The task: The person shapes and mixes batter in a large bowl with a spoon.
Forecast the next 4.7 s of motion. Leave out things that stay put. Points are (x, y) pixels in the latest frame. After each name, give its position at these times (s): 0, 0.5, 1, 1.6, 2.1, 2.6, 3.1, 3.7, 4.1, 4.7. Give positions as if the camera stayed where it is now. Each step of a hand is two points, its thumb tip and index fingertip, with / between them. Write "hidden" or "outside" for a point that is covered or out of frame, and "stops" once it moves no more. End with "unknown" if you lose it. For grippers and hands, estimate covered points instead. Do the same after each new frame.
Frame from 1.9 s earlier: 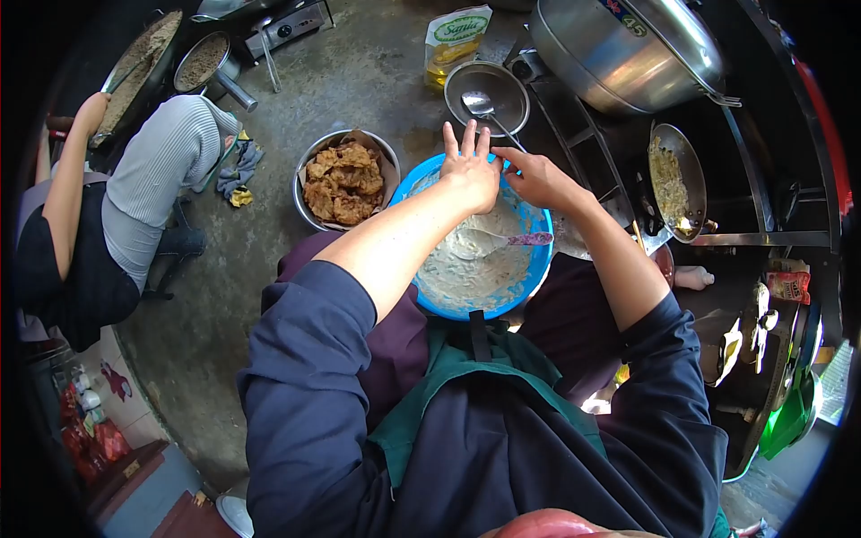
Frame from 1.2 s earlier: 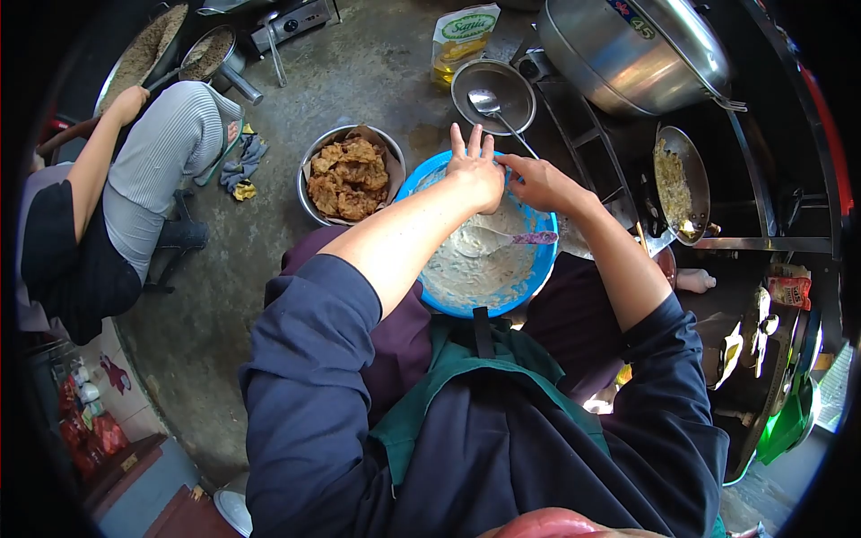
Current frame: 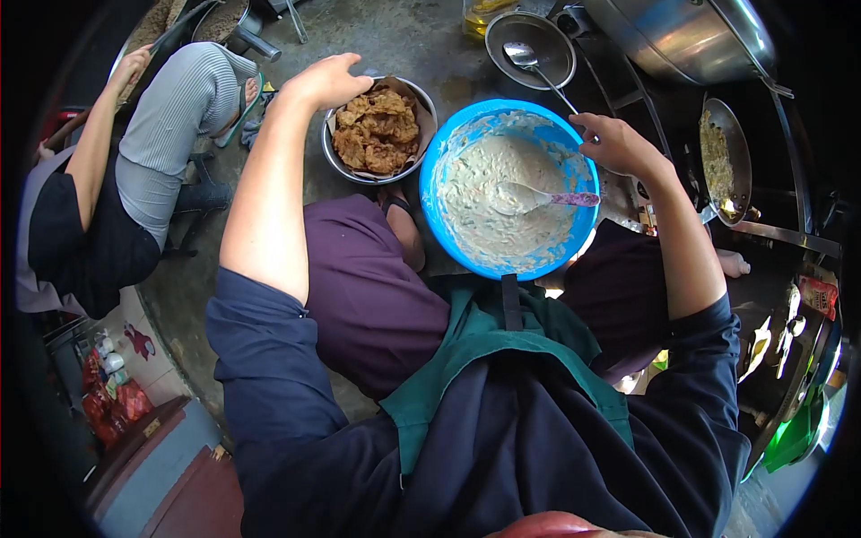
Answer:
right hand: (587, 148)/(575, 118) (574, 141)/(563, 110) (563, 142)/(547, 72) (567, 126)/(551, 88) (564, 125)/(549, 100) (553, 126)/(537, 100) (550, 129)/(534, 104) (550, 133)/(534, 109) (550, 135)/(536, 111) (550, 141)/(537, 112)

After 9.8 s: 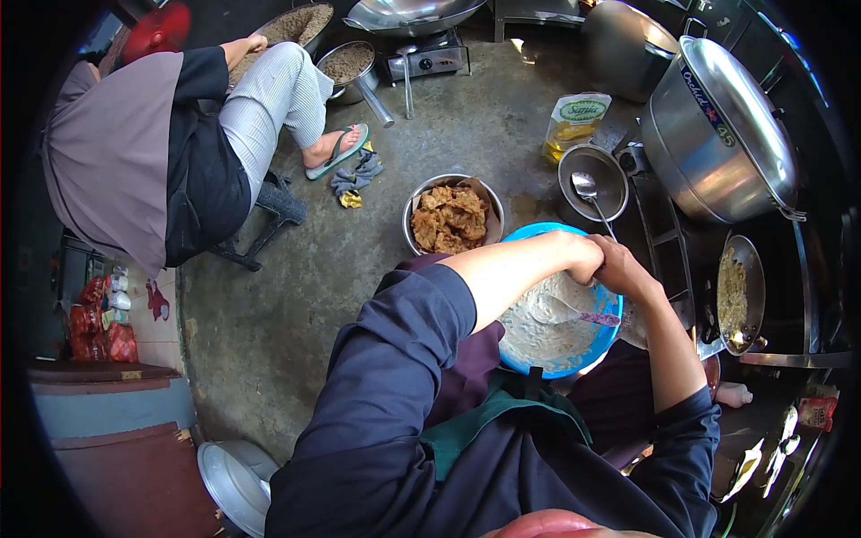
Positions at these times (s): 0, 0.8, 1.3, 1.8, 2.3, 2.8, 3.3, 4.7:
blue plastic batter bowl: (556, 301) (557, 300) (566, 311) stops
right hand: (590, 268)/(589, 247) (589, 269)/(584, 244) (594, 270)/(586, 243) (597, 261)/(599, 219) (591, 282)/(589, 262) (586, 284)/(585, 269) stops

